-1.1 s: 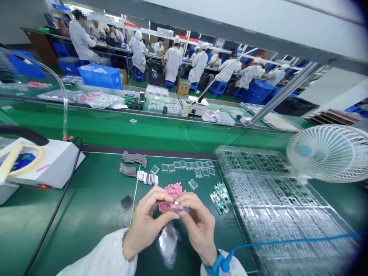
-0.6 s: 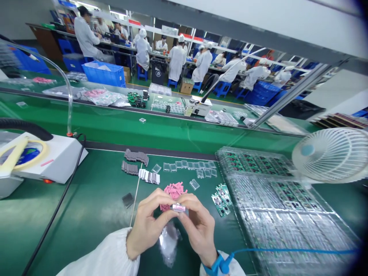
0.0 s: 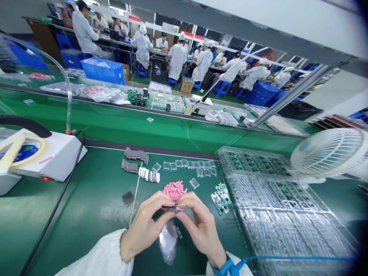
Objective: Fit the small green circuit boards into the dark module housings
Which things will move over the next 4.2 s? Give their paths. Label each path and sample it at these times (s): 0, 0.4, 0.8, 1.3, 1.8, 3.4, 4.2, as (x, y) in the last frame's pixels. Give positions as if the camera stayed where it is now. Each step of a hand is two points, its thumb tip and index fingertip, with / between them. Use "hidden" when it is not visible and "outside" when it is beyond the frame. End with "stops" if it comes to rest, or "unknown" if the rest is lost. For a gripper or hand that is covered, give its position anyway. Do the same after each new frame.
small green circuit board with display module: (173, 209) (175, 217) (173, 211) (181, 209) (195, 212) (199, 131) (253, 137)
clear square plastic housing: (150, 120) (150, 120) (150, 120) (150, 120) (150, 120) (197, 127) (196, 164)
left hand: (174, 212)/(177, 208) (174, 217)/(180, 215) (170, 211)/(176, 208) (169, 210)/(168, 210) (173, 210)/(175, 209) (202, 129)/(201, 126) (190, 168)/(195, 164)
right hand: (179, 211)/(179, 210) (179, 220)/(177, 218) (179, 213)/(176, 212) (176, 211)/(177, 204) (181, 211)/(179, 211) unknown

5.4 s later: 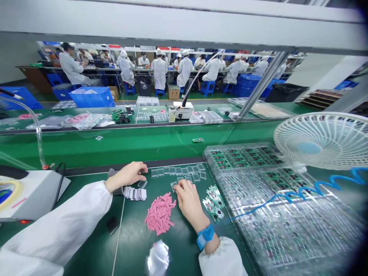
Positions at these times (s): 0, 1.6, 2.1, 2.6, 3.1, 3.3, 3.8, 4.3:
clear square plastic housing: (142, 184) (168, 184) (168, 184) (168, 184) hidden hidden hidden hidden
clear square plastic housing: (99, 138) (99, 138) (117, 151) (137, 166) (159, 183) (160, 186) hidden hidden
left hand: (145, 177)/(146, 174) (124, 156)/(123, 153) (137, 140)/(134, 136) (143, 135)/(141, 131) (159, 186)/(165, 178) (160, 188)/(167, 180) (112, 201)/(111, 201) (113, 224)/(106, 224)

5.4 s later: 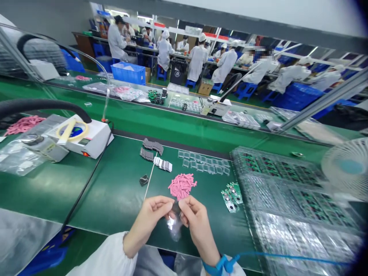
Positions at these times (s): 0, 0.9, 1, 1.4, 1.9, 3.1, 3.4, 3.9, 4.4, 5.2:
dark square display panel: (176, 207) (176, 206) (174, 205) (175, 208) (176, 209) (176, 208) (176, 209) (177, 212) (189, 218) (186, 228)
left hand: (175, 202)/(176, 203) (174, 212)/(177, 200) (174, 212)/(177, 200) (175, 213)/(176, 202) (175, 214)/(177, 203) (178, 215)/(175, 206) (178, 215)/(175, 205) (178, 217)/(176, 207) (171, 221)/(170, 210) (186, 232)/(177, 213)
right hand: (180, 199)/(182, 210) (177, 209)/(176, 215) (178, 213)/(175, 214) (180, 214)/(178, 223) (181, 215)/(179, 225) (181, 215)/(179, 225) (181, 215)/(179, 226) (182, 217)/(180, 228) (194, 216)/(192, 222) (181, 232)/(178, 220)

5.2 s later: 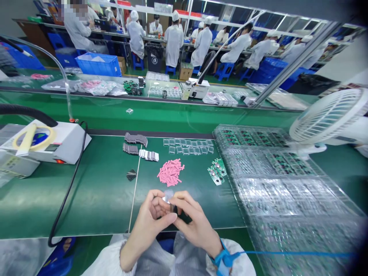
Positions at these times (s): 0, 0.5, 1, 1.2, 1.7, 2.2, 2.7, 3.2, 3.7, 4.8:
dark square display panel: (174, 209) (175, 209) (173, 212) (173, 211) (184, 199) (184, 190) (184, 191) (186, 187) (175, 188) (168, 190)
clear square plastic housing: (129, 111) (129, 111) (129, 111) (129, 111) (129, 111) (129, 111) (169, 123) (195, 131) (200, 172) (184, 179)
left hand: (175, 212)/(165, 197) (170, 205)/(170, 205) (169, 202)/(166, 207) (168, 202)/(166, 208) (164, 194)/(163, 198) (167, 166)/(166, 168) (178, 111)/(176, 108) (180, 139)/(180, 136) (170, 186)/(171, 180) (167, 187)/(168, 184)
right hand: (171, 213)/(166, 203) (170, 219)/(171, 201) (169, 223)/(168, 204) (168, 223)/(167, 204) (181, 200)/(183, 193) (181, 193)/(182, 187) (179, 194)/(180, 183) (184, 192)/(184, 180) (173, 193)/(173, 179) (167, 198)/(165, 183)

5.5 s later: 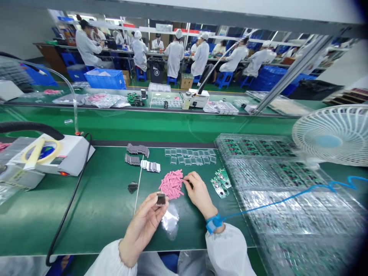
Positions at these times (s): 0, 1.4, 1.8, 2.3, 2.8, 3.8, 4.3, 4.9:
dark square display panel: (161, 199) (167, 204) (168, 206) (162, 202) (148, 199) (152, 196) (155, 199) (144, 195)
clear square plastic housing: (161, 199) (166, 204) (168, 206) (161, 202) (145, 200) (148, 197) (151, 200) (141, 197)
pink rubber strip: (184, 180) (172, 199) (167, 199) (162, 196) (146, 193) hidden hidden hidden
white square backlight plate: hidden hidden hidden (157, 168) (156, 168) (156, 196) (159, 199) (151, 196)
left hand: (158, 197)/(159, 193) (165, 200)/(167, 196) (167, 202)/(168, 198) (159, 199)/(162, 196) (145, 197)/(149, 193) (150, 195)/(154, 191) (153, 199)/(157, 194) (143, 194)/(146, 191)
right hand: (186, 179)/(183, 182) (174, 196)/(175, 204) (171, 196)/(172, 203) (167, 186)/(168, 188) (157, 172)/(153, 165) (159, 200)/(159, 206) (163, 201)/(160, 207) (176, 214)/(172, 221)

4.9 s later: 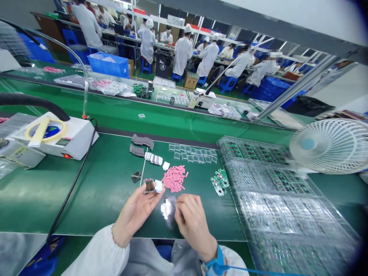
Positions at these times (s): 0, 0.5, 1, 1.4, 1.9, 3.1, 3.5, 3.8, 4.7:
dark square display panel: (150, 186) (138, 150) (130, 147) (133, 149) (137, 150) (167, 163) (167, 162) (167, 163) hidden
clear square plastic housing: (150, 186) (138, 150) (130, 147) (133, 149) (137, 150) (167, 163) (167, 162) (167, 163) (170, 165)
white square backlight plate: (159, 186) (145, 151) (136, 146) (139, 148) (143, 150) (171, 162) (170, 160) (170, 160) (172, 163)
clear square plastic housing: (141, 116) (141, 116) (154, 114) (160, 121) (165, 143) (169, 144) stops
left hand: (149, 184)/(153, 181) (135, 150)/(138, 147) (128, 148)/(131, 144) (132, 149)/(134, 145) (136, 150)/(139, 148) (165, 160)/(167, 157) (166, 159)/(167, 156) (166, 160)/(167, 156) (168, 163)/(168, 156)
right hand: (180, 205)/(176, 212) (176, 186)/(171, 186) (152, 118)/(153, 115) (159, 124)/(160, 121) (163, 148)/(162, 142) (170, 168)/(169, 165) (173, 166)/(169, 166) (173, 166)/(168, 167) (171, 166)/(171, 163)

